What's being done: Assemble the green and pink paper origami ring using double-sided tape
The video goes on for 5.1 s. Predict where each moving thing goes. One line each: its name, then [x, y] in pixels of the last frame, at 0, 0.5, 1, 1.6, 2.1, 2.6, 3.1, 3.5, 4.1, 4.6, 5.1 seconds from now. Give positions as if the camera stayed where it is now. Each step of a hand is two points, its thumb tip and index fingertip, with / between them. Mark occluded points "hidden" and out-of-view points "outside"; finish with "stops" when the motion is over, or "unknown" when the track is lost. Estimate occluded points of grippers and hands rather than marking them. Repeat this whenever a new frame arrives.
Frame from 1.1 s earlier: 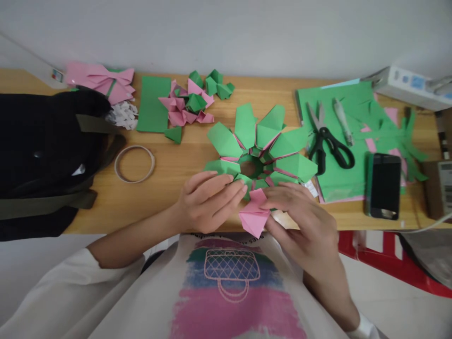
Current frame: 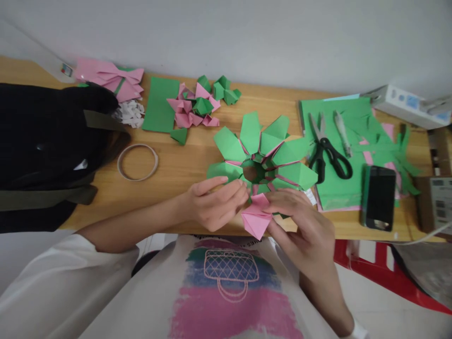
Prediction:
folded pink paper unit: [257, 218] [257, 215] [258, 214] [255, 213] [253, 214] [252, 227] [252, 231] stops
roll of double-sided tape: [138, 162] [138, 162] [138, 162] [138, 162] [138, 162] [138, 163] [203, 307] [215, 293] [156, 205] [165, 168] [165, 150]
left hand: [234, 202]/[246, 203] [241, 191]/[252, 185] [232, 189]/[235, 191] [227, 185]/[239, 186] [210, 185]/[224, 175] [147, 179]/[150, 180] unknown
right hand: [266, 214]/[259, 210] [264, 212]/[259, 208] [266, 211]/[262, 209] [265, 210]/[258, 209] [264, 211]/[254, 207] [282, 232]/[262, 227] [230, 285]/[211, 304] [244, 257]/[236, 256] [322, 161]/[329, 156] unknown

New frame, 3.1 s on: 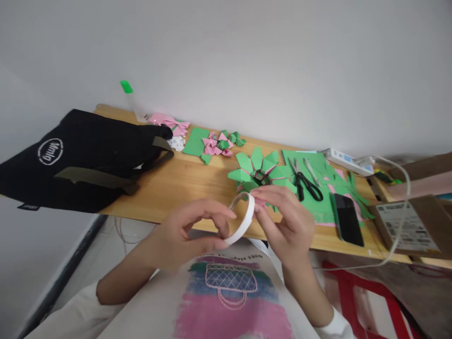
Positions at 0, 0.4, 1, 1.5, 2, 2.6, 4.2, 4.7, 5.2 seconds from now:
roll of double-sided tape: [239, 218] [242, 221] [207, 179] [210, 165] [223, 152] [240, 159] [193, 161] [157, 158] [174, 168]
black-handled scissors: [300, 178] [300, 178] [300, 178] hidden hidden [291, 170] [305, 175] [307, 172] [303, 168]
small white piece of tape: hidden hidden hidden hidden hidden [256, 134] hidden [184, 158] hidden
left hand: [228, 241]/[238, 220] [230, 244]/[257, 229] [209, 181]/[213, 158] [213, 164]/[213, 144] [228, 145]/[235, 123] [244, 150]/[258, 131] [198, 169]/[203, 163] [186, 171]/[188, 161] [193, 178]/[194, 167]
right hand: [254, 202]/[248, 199] [257, 201]/[254, 201] [301, 186]/[306, 184] unknown

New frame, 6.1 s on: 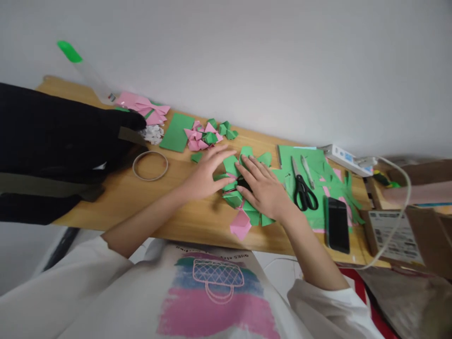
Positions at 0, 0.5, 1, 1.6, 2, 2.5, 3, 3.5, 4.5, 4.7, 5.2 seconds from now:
green and pink origami ring: [249, 184] [245, 184] [245, 185] [247, 184] [261, 190] [269, 195] [282, 204] [262, 181] [254, 179] stops
folded pink paper unit: [241, 225] [241, 225] [241, 225] [246, 227] [266, 237] [273, 241] [269, 239] [266, 237] [254, 225] stops
small white piece of tape: hidden hidden hidden hidden hidden hidden hidden hidden [243, 194] [246, 196] [264, 196]
left hand: [232, 177]/[236, 153] [232, 179]/[233, 156] [233, 178]/[235, 157] [234, 169]/[234, 151] [230, 174]/[238, 148] [251, 193]/[239, 158] [257, 210]/[257, 157] [231, 173]/[225, 157] [236, 195]/[251, 191] [238, 197]/[256, 193] [252, 194]/[267, 183]
right hand: [236, 188]/[234, 164] [235, 188]/[233, 166] [236, 189]/[234, 166] [242, 187]/[239, 164] [276, 181]/[282, 170] [279, 191]/[285, 181] [298, 187]/[294, 175] [297, 184]/[315, 164] [254, 197]/[250, 192] [252, 199]/[250, 195] [271, 200]/[268, 204]

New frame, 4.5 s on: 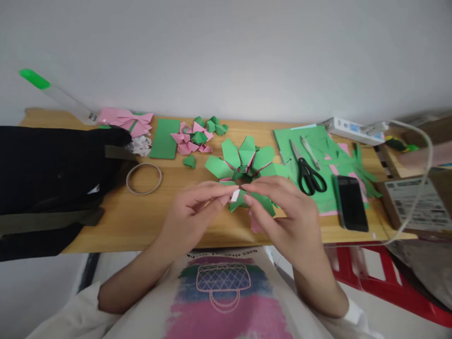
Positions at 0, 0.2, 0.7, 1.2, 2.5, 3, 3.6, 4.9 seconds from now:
folded pink paper unit: [256, 223] [256, 223] [256, 223] [256, 223] [265, 214] [264, 212] stops
small white piece of tape: [235, 195] [240, 196] [259, 193] [251, 201] hidden hidden hidden [280, 182]
left hand: [229, 197]/[243, 190] [231, 199]/[249, 192] [246, 192]/[261, 178] [246, 214]/[261, 205] [242, 216]/[253, 222] [237, 217]/[247, 224] [239, 213]/[243, 215] [248, 203]/[253, 205]
right hand: [248, 196]/[242, 192] [247, 198]/[244, 195] [267, 196]/[264, 202] [283, 222]/[304, 189] [270, 218]/[283, 191] [269, 217]/[284, 189] [267, 220]/[283, 189] [269, 210]/[283, 184]

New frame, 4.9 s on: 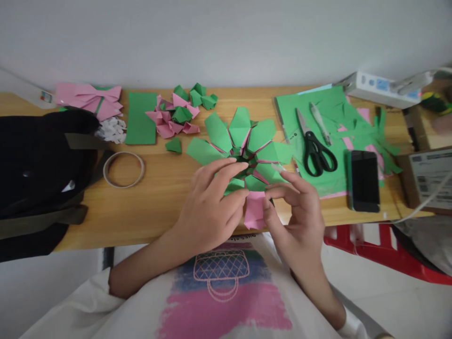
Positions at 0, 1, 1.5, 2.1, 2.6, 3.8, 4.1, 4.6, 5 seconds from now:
folded pink paper unit: [255, 210] [252, 209] [251, 208] [252, 209] [248, 208] [248, 209] [248, 207] [246, 209] [245, 210]
small white piece of tape: [280, 169] [270, 190] hidden hidden hidden [267, 179] [267, 177] [269, 177] [268, 210]
left hand: [240, 196]/[247, 197] [238, 196]/[244, 208] [232, 207]/[237, 208] [239, 246]/[250, 239] [234, 213]/[243, 203] [237, 214]/[249, 205] [240, 211]/[248, 207] [243, 207]/[248, 204] [243, 206]/[248, 205]
right hand: [265, 203]/[283, 172] [261, 219]/[271, 189] [255, 219]/[271, 186] [256, 224]/[283, 192] [252, 220]/[278, 189] [249, 219]/[271, 186] [254, 215]/[271, 181] [255, 213]/[270, 180] [266, 215]/[267, 206]

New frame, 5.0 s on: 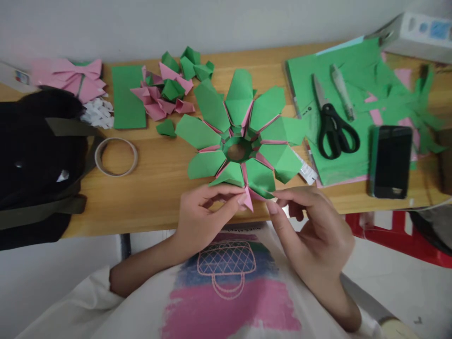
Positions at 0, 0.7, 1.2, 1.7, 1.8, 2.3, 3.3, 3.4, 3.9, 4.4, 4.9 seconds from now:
folded pink paper unit: [246, 200] [245, 199] [243, 197] [247, 197] [248, 198] [263, 193] [260, 195] [258, 194] [252, 195] [265, 193] [279, 188]
small white piece of tape: [273, 200] [253, 197] [257, 184] [272, 176] [272, 176] [298, 156] [292, 159] [292, 160] [281, 164] [300, 152] [316, 138]
left hand: [244, 195]/[249, 194] [244, 194]/[249, 200] [234, 195]/[240, 190] [238, 195]/[245, 188] [240, 195]/[247, 188] [241, 197]/[254, 181] [246, 203]/[260, 190] [246, 202]/[260, 190] [239, 202]/[255, 195] [245, 205]/[263, 189] [227, 196]/[235, 204]
right hand: [270, 205]/[272, 196] [260, 192]/[259, 196] [246, 218]/[258, 192] [255, 209]/[272, 179] [255, 210]/[272, 180] [266, 194]/[300, 160] [265, 203]/[296, 164] [262, 206]/[295, 165] [252, 211]/[283, 170] [267, 194]/[302, 156] [278, 182]/[319, 143]

